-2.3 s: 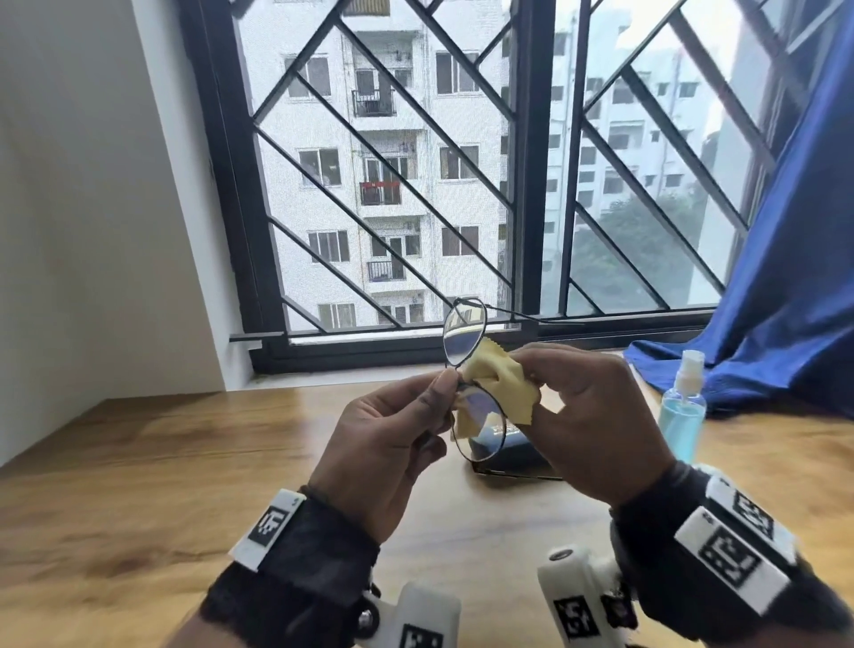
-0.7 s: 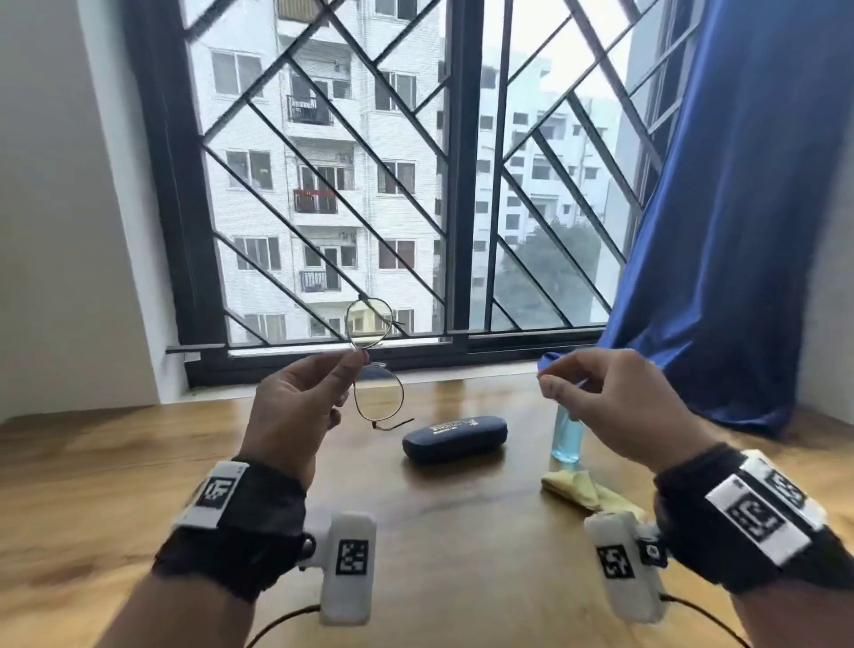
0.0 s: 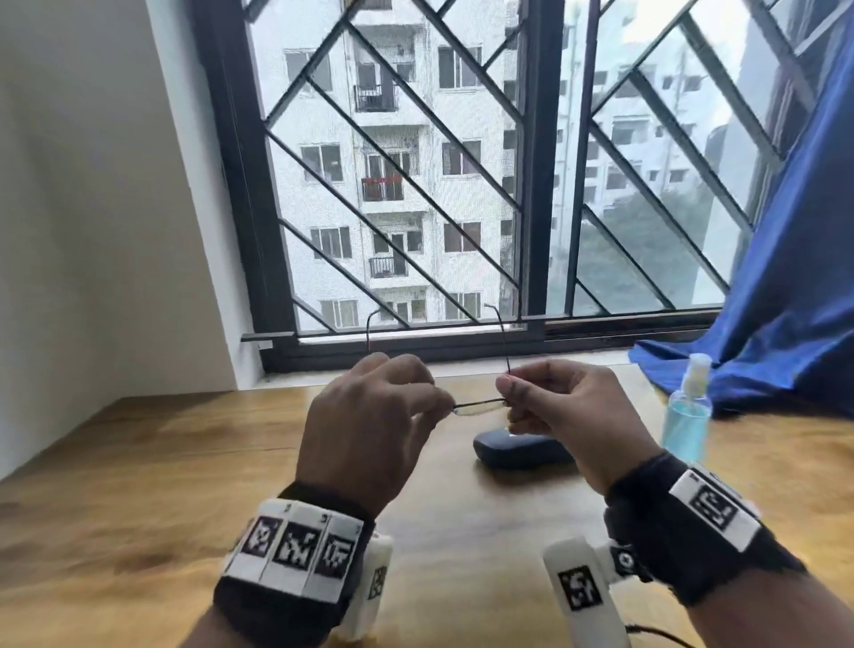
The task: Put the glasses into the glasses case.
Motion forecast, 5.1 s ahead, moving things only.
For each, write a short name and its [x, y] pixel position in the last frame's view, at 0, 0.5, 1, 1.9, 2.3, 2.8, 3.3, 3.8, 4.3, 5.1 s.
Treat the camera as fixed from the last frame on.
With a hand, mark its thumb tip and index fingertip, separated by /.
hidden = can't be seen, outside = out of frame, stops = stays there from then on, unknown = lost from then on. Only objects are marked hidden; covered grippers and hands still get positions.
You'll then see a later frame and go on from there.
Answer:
wire-frame glasses: [443, 404] [466, 389] [467, 385] [458, 487] stops
dark blue glasses case: [526, 449] [526, 449] [526, 449] [526, 449] [526, 449] [522, 449] [474, 398] [452, 397] [478, 397] [497, 403]
left hand: [457, 412]/[451, 412] [402, 371]/[405, 356] [393, 391]/[415, 379] [393, 485]/[400, 490] [390, 471]/[393, 487] [401, 434]/[412, 440] [459, 384]/[453, 378] [445, 372]/[446, 351] [471, 401]/[455, 381] [483, 439]/[435, 324]
right hand: [500, 387]/[504, 388] [529, 365]/[535, 364] [530, 364]/[532, 351] [515, 472]/[516, 472] [517, 453]/[526, 461] [537, 479]/[523, 417] [488, 392]/[467, 396] [489, 376]/[459, 414] [497, 384]/[508, 352] [514, 364]/[519, 367]

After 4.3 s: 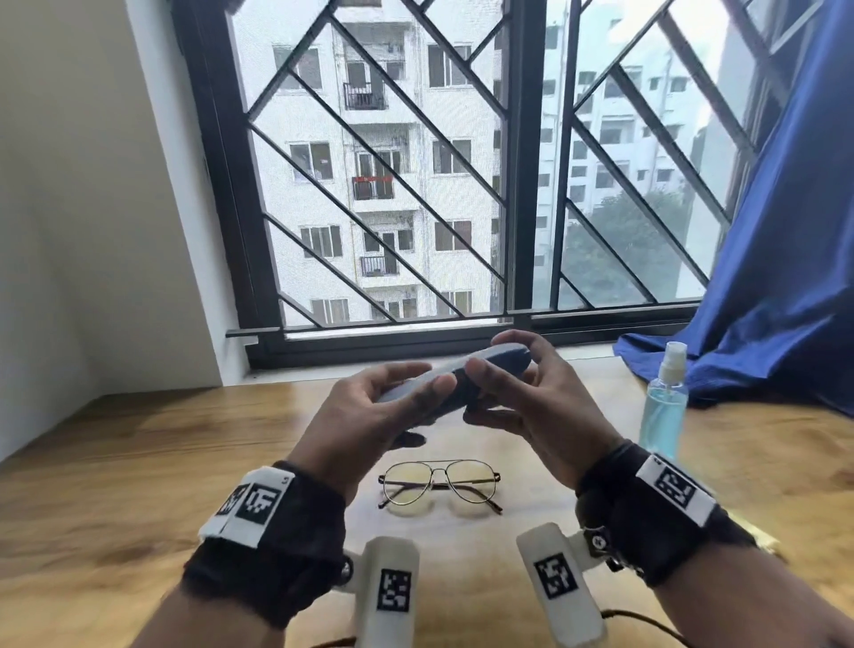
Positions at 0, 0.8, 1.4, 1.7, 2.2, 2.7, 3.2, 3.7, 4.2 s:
wire-frame glasses: [439, 481] [439, 481] [439, 481] [436, 484] [528, 359] [483, 388] [475, 387] [450, 373] hidden
dark blue glasses case: [454, 381] [472, 385] [376, 341] [372, 342] [398, 359] [475, 369] [471, 364] [451, 354] [452, 373]
left hand: [450, 389]/[436, 371] [463, 426]/[416, 314] [387, 363]/[296, 289] [385, 365]/[296, 291] [416, 389]/[335, 303] [475, 424]/[399, 304] [471, 412]/[392, 308] [449, 390]/[364, 309] [438, 391]/[421, 359]
right hand: [477, 372]/[490, 342] [494, 352]/[500, 358] [442, 444]/[446, 448] [433, 463]/[442, 468] [539, 341]/[541, 344] [485, 369]/[484, 370] [477, 377]/[473, 361] [483, 377]/[505, 322] [478, 391]/[480, 349]

